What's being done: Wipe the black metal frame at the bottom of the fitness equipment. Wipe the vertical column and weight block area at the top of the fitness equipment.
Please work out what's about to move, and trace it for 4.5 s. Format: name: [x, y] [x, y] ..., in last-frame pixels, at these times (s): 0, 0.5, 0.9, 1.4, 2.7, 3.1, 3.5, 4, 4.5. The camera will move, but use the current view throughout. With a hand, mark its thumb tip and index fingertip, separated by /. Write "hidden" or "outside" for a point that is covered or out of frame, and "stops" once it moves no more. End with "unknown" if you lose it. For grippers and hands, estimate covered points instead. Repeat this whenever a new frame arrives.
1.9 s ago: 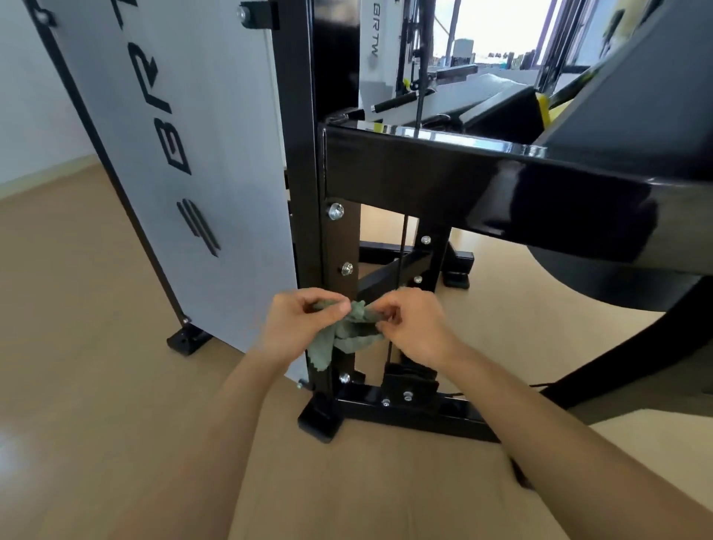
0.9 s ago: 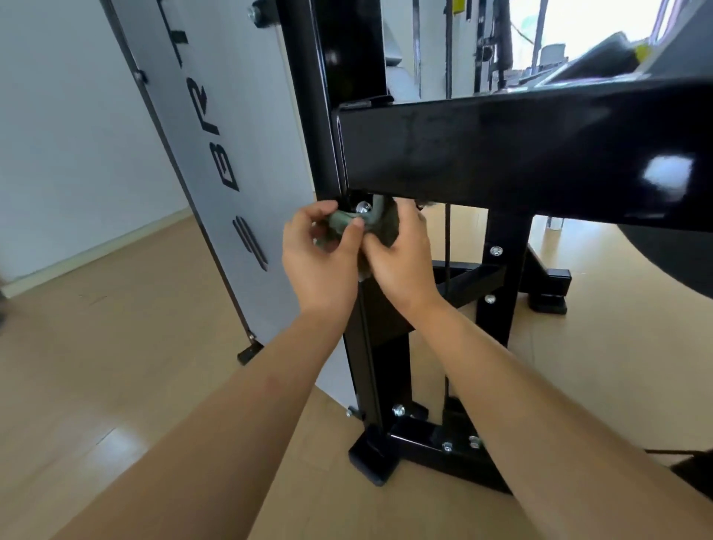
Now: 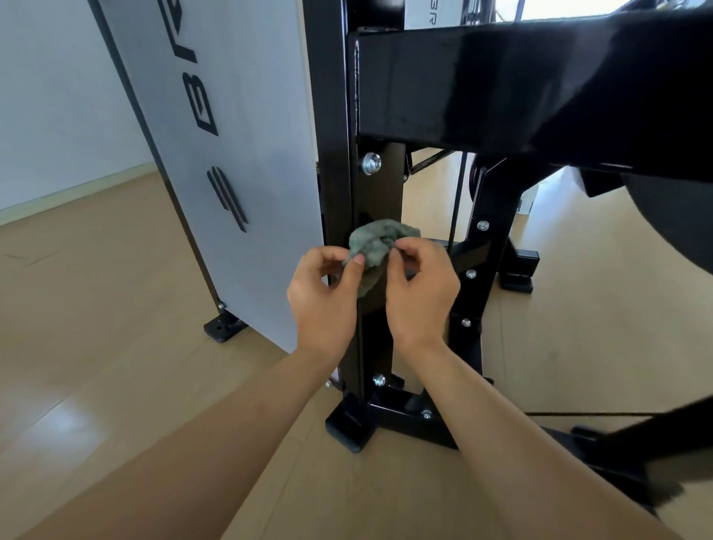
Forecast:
gray-green cleaning cloth: [375, 244] [368, 314] [370, 370] [373, 398] [362, 269] [353, 223] [346, 65] outside outside
left hand: [355, 255]/[350, 258] [353, 309]/[343, 307] [357, 366]/[348, 364] [361, 412]/[357, 407] [345, 252]/[342, 253] [333, 180]/[330, 183] [296, 43]/[291, 49] outside outside
right hand: [398, 252]/[398, 244] [379, 301]/[397, 280] [380, 359]/[382, 350] [374, 399]/[386, 376] [372, 285]/[384, 240] [366, 242]/[360, 227] [394, 29]/[383, 17] outside outside

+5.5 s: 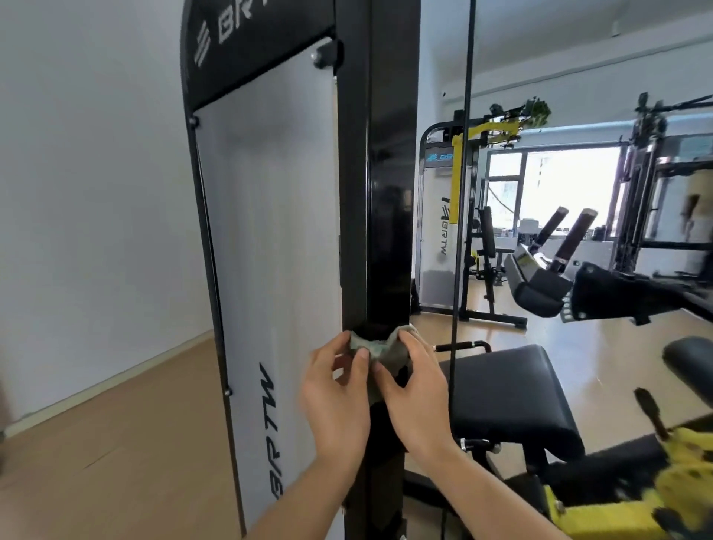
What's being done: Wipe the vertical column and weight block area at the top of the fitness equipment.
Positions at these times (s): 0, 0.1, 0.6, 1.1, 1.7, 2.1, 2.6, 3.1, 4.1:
gray-green cleaning cloth: [382, 351] [383, 326] [387, 187] [384, 57] outside outside outside outside outside
left hand: [360, 348]/[351, 330] [362, 318]/[351, 302] [367, 173]/[348, 158] [360, 36]/[346, 25] outside outside outside outside outside
right hand: [377, 366]/[398, 329] [377, 339]/[397, 305] [378, 201]/[395, 178] [378, 73]/[400, 45] outside outside outside outside outside

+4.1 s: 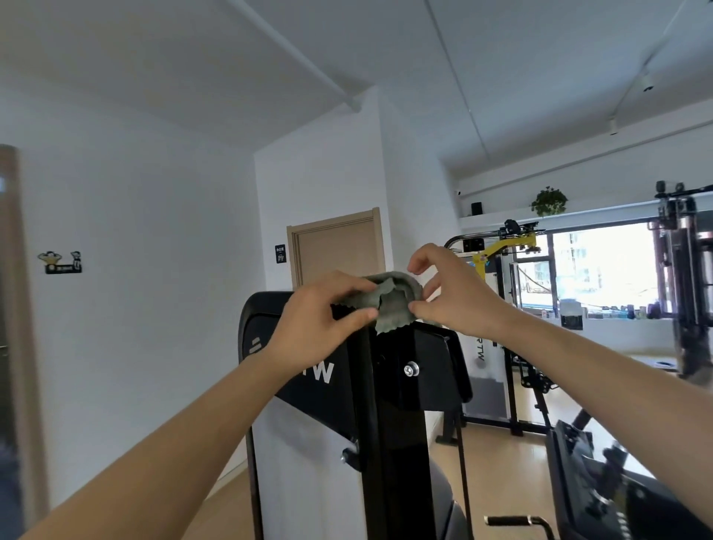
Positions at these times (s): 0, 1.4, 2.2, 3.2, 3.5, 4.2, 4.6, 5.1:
gray-green cleaning cloth: [390, 299] [368, 316] [384, 321] [319, 318] [300, 313] [256, 316] [247, 332] [243, 362]
left hand: [375, 309]/[376, 286] [337, 270]/[340, 281] [365, 294]/[376, 279] [308, 308]/[317, 287] [289, 305]/[299, 288] [249, 312]/[254, 300] [243, 335]/[249, 324] [243, 362]/[249, 353]
right hand: [408, 307]/[407, 275] [401, 284]/[400, 285] [399, 305]/[385, 287] [322, 318]/[324, 290] [300, 315]/[306, 289] [253, 315]/[257, 303] [240, 330]/[249, 320] [237, 355]/[248, 335]

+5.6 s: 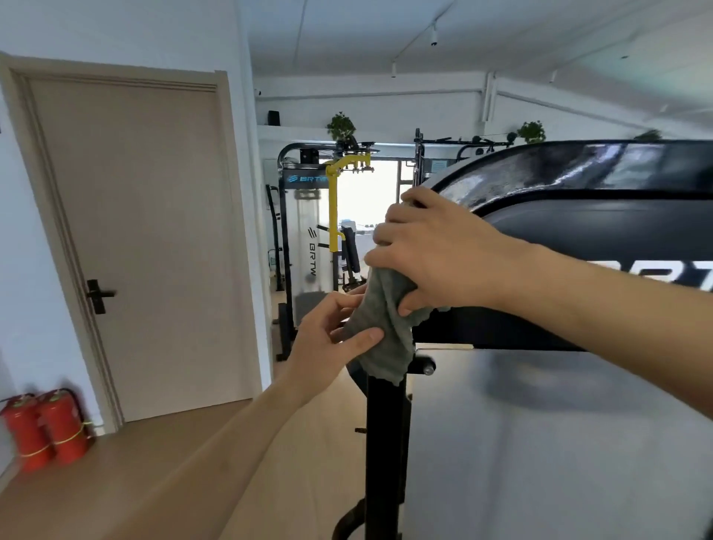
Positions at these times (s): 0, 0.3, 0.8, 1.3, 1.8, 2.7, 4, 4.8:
gray-green cleaning cloth: [387, 323] [378, 323] [366, 396] [368, 454] [356, 481] [353, 511] outside outside
left hand: [380, 328]/[370, 305] [375, 356]/[370, 323] [356, 393]/[365, 366] [358, 447]/[366, 408] [353, 458]/[369, 430] [364, 486]/[370, 483] outside outside
right hand: [398, 314]/[383, 265] [399, 326]/[378, 284] [372, 429]/[366, 380] [367, 501]/[375, 450] [349, 516]/[390, 496] [360, 525]/[377, 532] outside outside

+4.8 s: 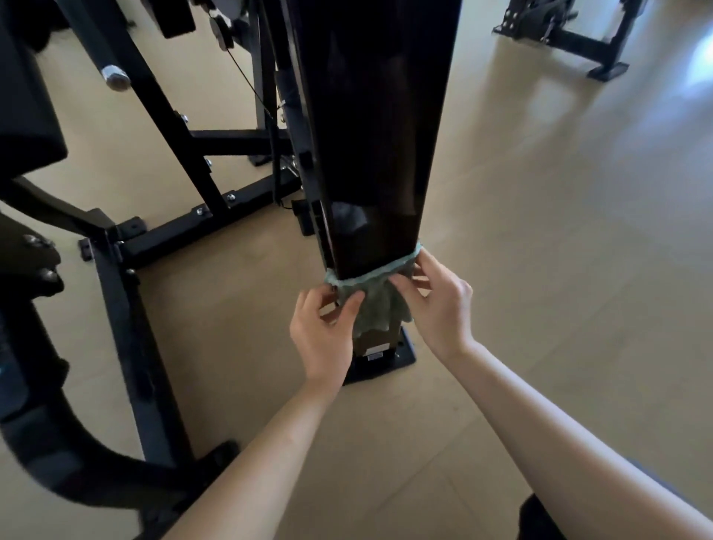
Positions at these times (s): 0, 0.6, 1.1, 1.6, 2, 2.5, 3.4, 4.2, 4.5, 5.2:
gray-green cleaning cloth: [377, 295] [376, 333] [378, 354] [376, 354] [377, 329] [377, 285] [369, 215] outside hidden hidden
left hand: [359, 294]/[346, 290] [361, 328]/[351, 318] [362, 349]/[357, 348] [366, 350]/[362, 339] [363, 326]/[356, 311] [351, 279]/[330, 250] [370, 220]/[310, 152] outside unknown
right hand: [396, 278]/[401, 248] [402, 321]/[395, 312] [397, 346]/[388, 336] [385, 351]/[385, 342] [397, 313]/[388, 304] [417, 262]/[420, 255] [410, 194]/[424, 165] outside unknown

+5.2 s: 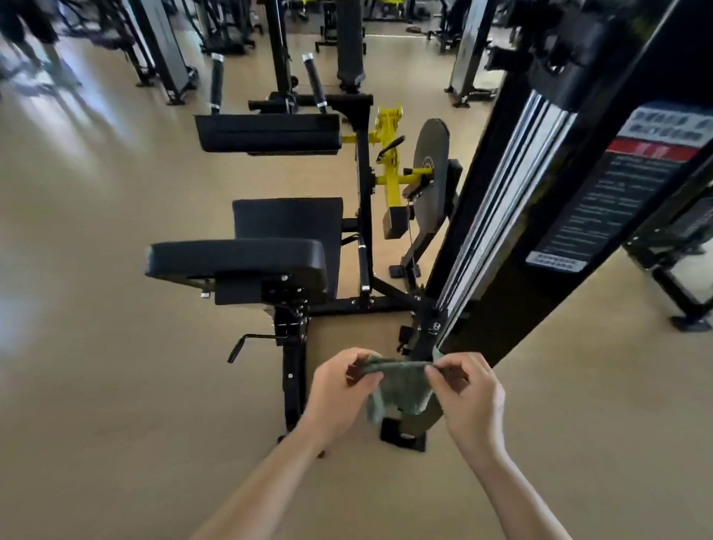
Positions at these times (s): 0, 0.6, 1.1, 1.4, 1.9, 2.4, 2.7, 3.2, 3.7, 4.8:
gray-green cleaning cloth: [399, 385] [220, 317] [234, 296] [238, 294] [236, 345] [278, 293] [273, 308] [281, 310] [287, 290] [294, 301]
left hand: [379, 373]/[386, 364] [197, 313]/[186, 301] [225, 277]/[215, 281] [229, 293]/[216, 297] [227, 331]/[241, 330] [232, 288]/[223, 288] [235, 294]/[226, 297] [235, 290]/[227, 301] [232, 293]/[233, 302] [231, 296]/[233, 302]
right hand: [428, 373]/[435, 368] [250, 319]/[246, 309] [242, 286]/[255, 277] [252, 289]/[261, 289] [247, 342]/[248, 335] [274, 285]/[263, 281] [281, 296]/[274, 301] [281, 305]/[276, 309] [274, 309]/[270, 293] [288, 305]/[283, 298]

